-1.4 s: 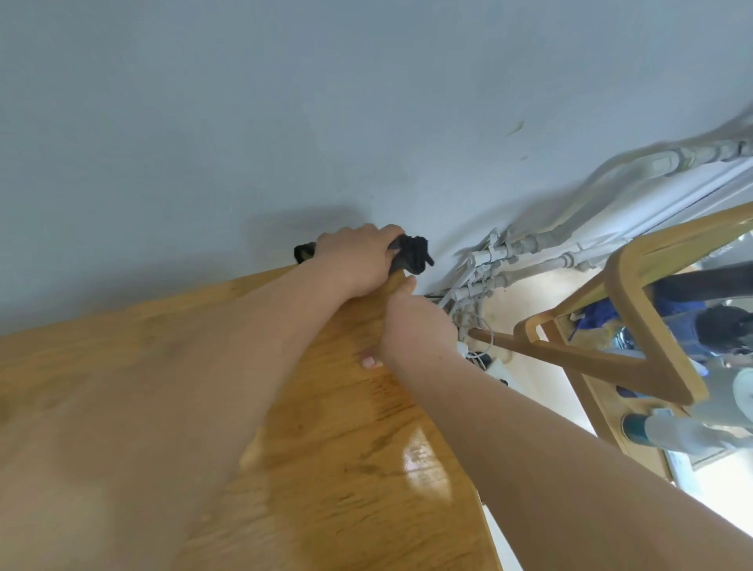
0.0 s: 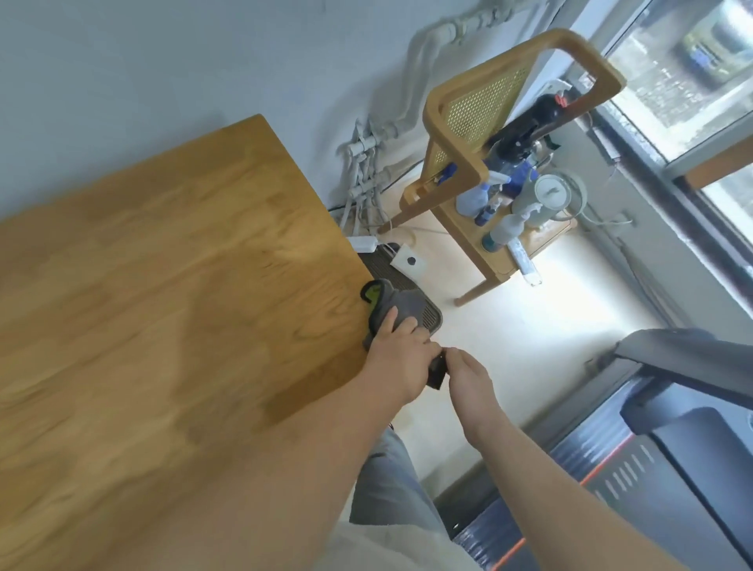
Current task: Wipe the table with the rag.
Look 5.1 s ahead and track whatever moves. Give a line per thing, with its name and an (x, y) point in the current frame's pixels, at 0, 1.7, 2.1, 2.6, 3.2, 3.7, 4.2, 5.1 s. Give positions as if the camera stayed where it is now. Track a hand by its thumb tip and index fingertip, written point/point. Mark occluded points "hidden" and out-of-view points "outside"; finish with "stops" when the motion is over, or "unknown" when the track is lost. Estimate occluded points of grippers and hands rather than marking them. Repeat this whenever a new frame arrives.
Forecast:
gray and green rag: (400, 312) (394, 416) (405, 414) (340, 436) outside outside outside outside
left hand: (425, 363)/(430, 348) (224, 537)/(260, 497) (310, 481)/(332, 448) (237, 506)/(254, 467) outside outside outside outside
right hand: (451, 358)/(437, 372) (384, 437)/(394, 435) (411, 404)/(418, 399) (348, 432)/(375, 443) outside outside outside outside

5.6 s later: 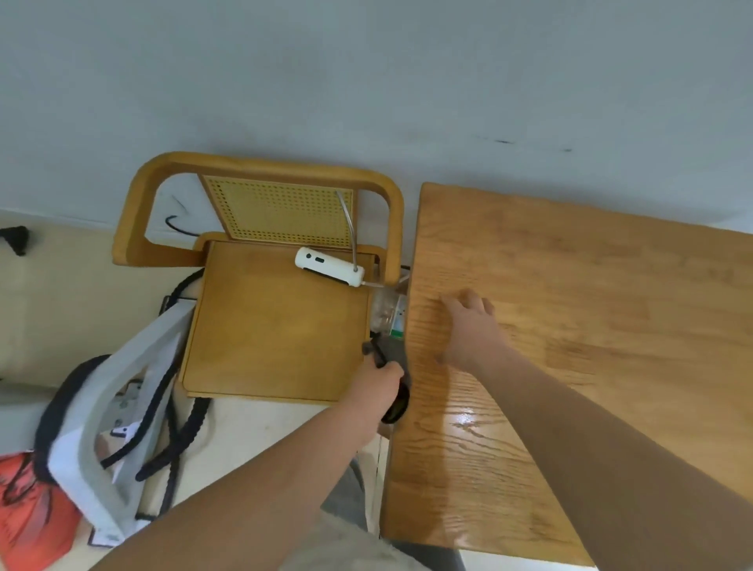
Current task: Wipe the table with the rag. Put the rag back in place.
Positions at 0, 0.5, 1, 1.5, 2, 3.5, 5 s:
gray and green rag: (393, 372) (402, 318) (423, 176) (422, 221) (448, 248) outside outside
left hand: (394, 367)/(392, 362) (406, 310)/(406, 307) (426, 183)/(420, 169) (430, 247)/(426, 236) (449, 297)/(474, 262) outside outside
right hand: (439, 358)/(445, 293) (438, 343)/(449, 250) (440, 339)/(450, 250) (438, 337)/(452, 246) (502, 336)/(492, 329) outside outside

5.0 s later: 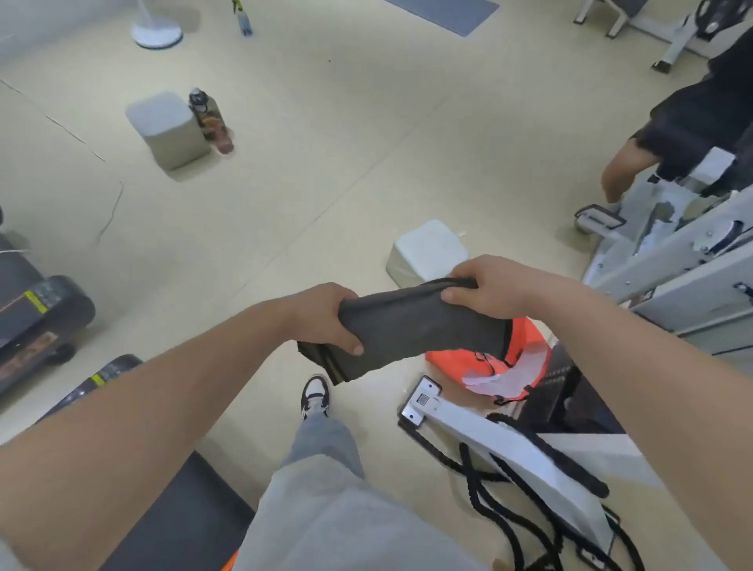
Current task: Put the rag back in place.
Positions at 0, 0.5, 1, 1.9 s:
gray and green rag: (406, 326) (391, 193) (443, 162) (432, 239)
left hand: (362, 350)/(360, 328) (355, 164)/(362, 164) (441, 132)/(436, 134) (430, 227)/(431, 224)
right hand: (442, 292)/(453, 299) (434, 201)/(428, 209) (455, 160)/(455, 162) (441, 235)/(445, 241)

